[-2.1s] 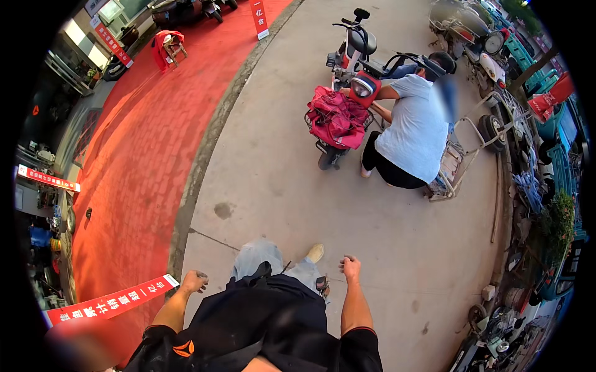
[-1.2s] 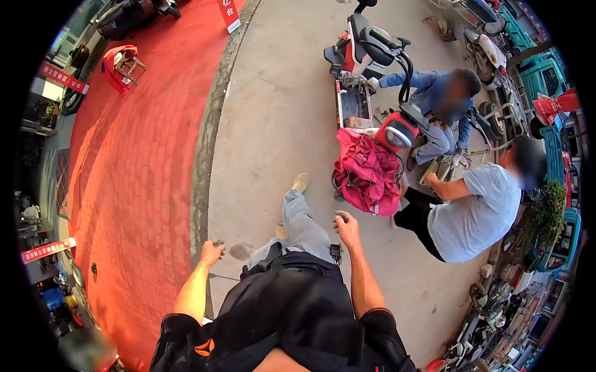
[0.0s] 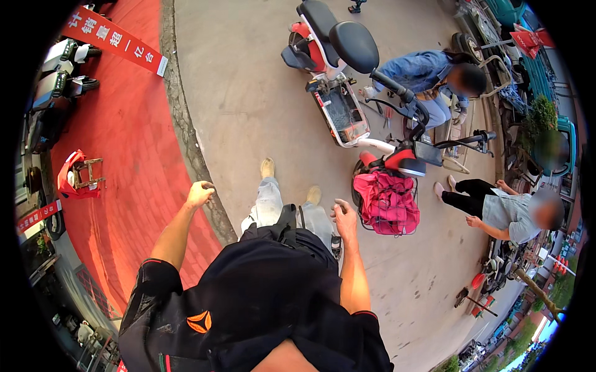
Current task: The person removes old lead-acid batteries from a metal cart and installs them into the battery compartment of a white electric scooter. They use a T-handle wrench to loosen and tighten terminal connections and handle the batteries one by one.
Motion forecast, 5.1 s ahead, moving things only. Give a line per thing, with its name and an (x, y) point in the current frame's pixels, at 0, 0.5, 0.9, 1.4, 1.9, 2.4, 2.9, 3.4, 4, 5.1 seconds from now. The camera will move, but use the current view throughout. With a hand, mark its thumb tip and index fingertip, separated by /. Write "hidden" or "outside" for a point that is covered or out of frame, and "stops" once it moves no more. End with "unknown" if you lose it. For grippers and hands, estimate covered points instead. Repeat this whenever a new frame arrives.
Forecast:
left hand: (212, 190)/(212, 186) (233, 178)/(234, 173) (238, 219)/(238, 212) (314, 232)/(312, 225) (409, 253)/(408, 249) (406, 233)/(402, 229) (401, 256)/(396, 252) (415, 244)/(410, 239) stops
right hand: (336, 205)/(335, 200) (332, 225)/(333, 219) (342, 243)/(344, 237) (366, 285)/(367, 280) (388, 307)/(387, 303) (430, 275)/(429, 271) (452, 260)/(450, 256) (452, 254)/(449, 250) stops

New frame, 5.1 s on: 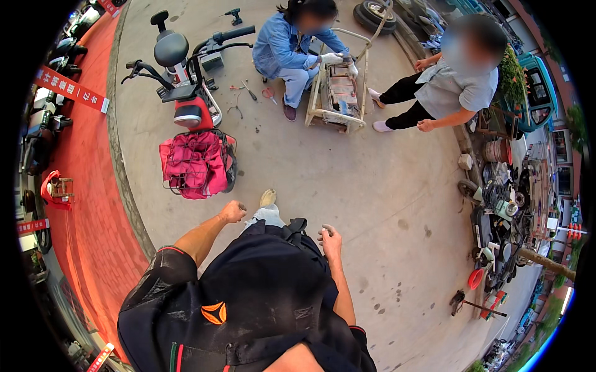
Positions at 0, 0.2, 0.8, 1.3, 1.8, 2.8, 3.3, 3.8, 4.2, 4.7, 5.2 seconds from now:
left hand: (245, 213)/(245, 211) (245, 213)/(245, 212) (246, 215)/(247, 214) (246, 215)/(246, 214) (245, 212)/(246, 211) (254, 176)/(252, 177) (284, 186)/(281, 188) (304, 104)/(301, 105) (300, 146)/(298, 150) (366, 162)/(359, 167) (376, 162)/(370, 167)
right hand: (323, 229)/(323, 225) (323, 228)/(323, 224) (323, 230)/(322, 225) (323, 229)/(322, 226) (322, 225)/(321, 221) (354, 159)/(351, 157) (384, 109)/(381, 109) (384, 93)/(381, 94) (376, 86)/(373, 88) (370, 87)/(369, 89) (356, 82)/(353, 90)

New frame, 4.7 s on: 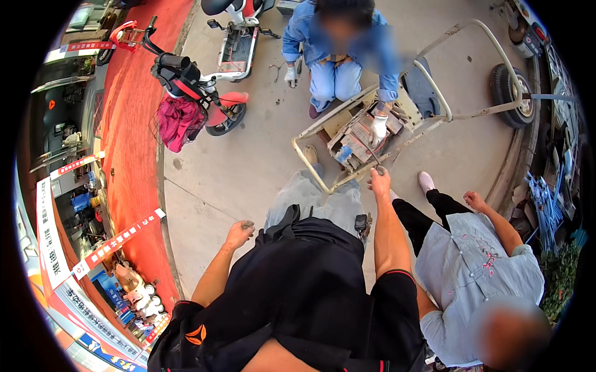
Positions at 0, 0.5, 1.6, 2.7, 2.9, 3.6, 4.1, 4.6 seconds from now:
T-handle wrench: (374, 156) hidden (382, 128) (392, 137) (389, 138) (388, 146) (381, 148) (381, 144)
left hand: (253, 228)/(253, 225) (248, 239)/(248, 235) (388, 146)/(393, 135) (401, 149)/(393, 148) (400, 153)/(393, 151) (394, 156)/(389, 153) (389, 156)/(386, 152) (377, 137)/(380, 129)
right hand: (372, 169)/(377, 167) (373, 147)/(366, 150) (398, 139)/(396, 126) (384, 157)/(385, 158) (389, 150)/(389, 154) (377, 170)/(372, 177) (388, 169)/(388, 169) (384, 163)/(382, 160)

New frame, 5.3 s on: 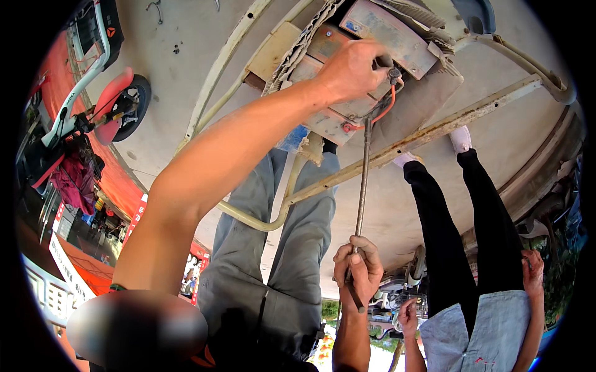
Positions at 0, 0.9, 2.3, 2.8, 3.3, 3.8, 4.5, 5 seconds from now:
T-handle wrench: (362, 200) (353, 196) (374, 179) (366, 187) (372, 185) (367, 188) stops
black jumper wire: hidden (371, 103) (371, 103) (347, 84) (335, 91) stops
left hand: (380, 68)/(381, 63) (361, 144)/(352, 150) (384, 156)/(379, 163) (380, 177)/(378, 183) (385, 169)/(381, 176) (382, 169)/(375, 178) (380, 172)/(374, 181) (379, 177)/(385, 177)
right hand: (356, 255)/(353, 235) (391, 254)/(352, 207) (364, 211)/(380, 190) (379, 241)/(388, 206) (319, 274)/(309, 264) (350, 279)/(346, 278) (363, 278)/(358, 277) (335, 281)/(329, 285)

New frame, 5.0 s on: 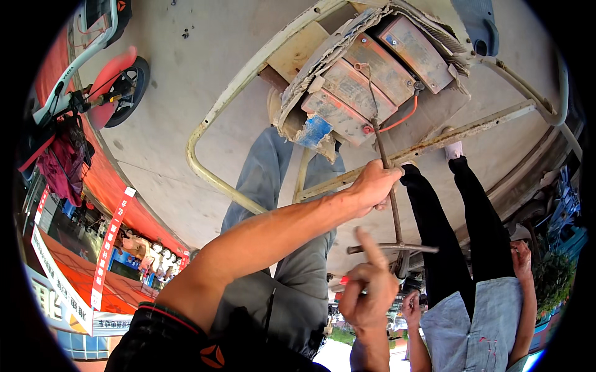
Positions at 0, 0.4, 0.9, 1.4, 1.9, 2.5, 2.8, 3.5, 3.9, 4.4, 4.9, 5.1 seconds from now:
T-handle wrench: (390, 186) (389, 185) (378, 186) (372, 188) (368, 191) (341, 211) (340, 208) (366, 196) (364, 195) (358, 193) (364, 194) (365, 190)
black jumper wire: (372, 92) (371, 91) (369, 92) (343, 103) hidden hidden hidden hidden hidden hidden hidden hidden
left hand: (396, 175)/(400, 175) (394, 178)/(399, 178) (386, 176)/(390, 176) (381, 177)/(381, 178) (357, 118)/(364, 109) (326, 153)/(332, 140) (326, 139)/(325, 126) (337, 148)/(327, 138) (333, 164)/(324, 156) (326, 162)/(323, 154) (322, 163)/(323, 155) (355, 167)/(340, 172)
right hand: (369, 268)/(366, 272) (357, 276)/(353, 277) (369, 275)/(372, 273) (381, 239)/(389, 219) (370, 220)/(366, 201) (353, 259)/(347, 239) (349, 258)/(343, 239) (366, 231)/(365, 210) (363, 232)/(365, 212) (349, 231)/(361, 210) (361, 227)/(367, 211) (360, 226)/(368, 210)

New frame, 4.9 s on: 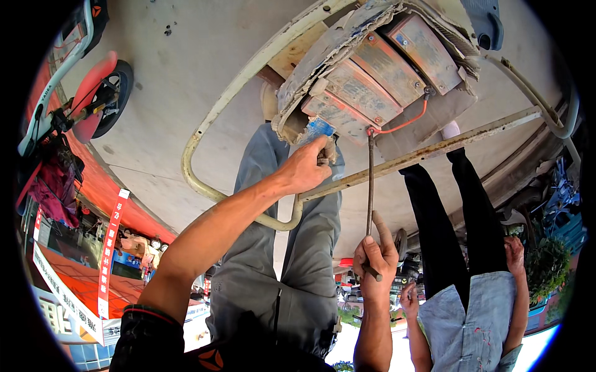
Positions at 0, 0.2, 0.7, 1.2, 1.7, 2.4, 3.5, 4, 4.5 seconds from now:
T-handle wrench: (371, 200) (372, 196) (379, 198) (378, 198) (387, 203) (391, 203) (385, 202) (384, 198) (375, 199)
black jumper wire: hidden hidden hidden hidden hidden (373, 232) (364, 237) (363, 235) (356, 234)
red jumper wire: (409, 122) (409, 122) (409, 122) (409, 122) (370, 96) (363, 154) (383, 107) (362, 97) (357, 100)
left hand: (326, 167)/(326, 159) (361, 171)/(345, 176) (389, 171)/(378, 180) (386, 207)/(377, 214) (391, 203)/(391, 207) (395, 202)/(396, 205) (392, 205)/(394, 207) (394, 202)/(394, 204) (383, 200)/(387, 201)
right hand: (369, 235)/(373, 215) (368, 234)/(374, 215) (387, 228)/(377, 220) (377, 238)/(378, 226) (375, 268)/(383, 254) (349, 280)/(346, 273) (385, 282)/(381, 285) (343, 289)/(343, 289) (366, 282)/(365, 281)

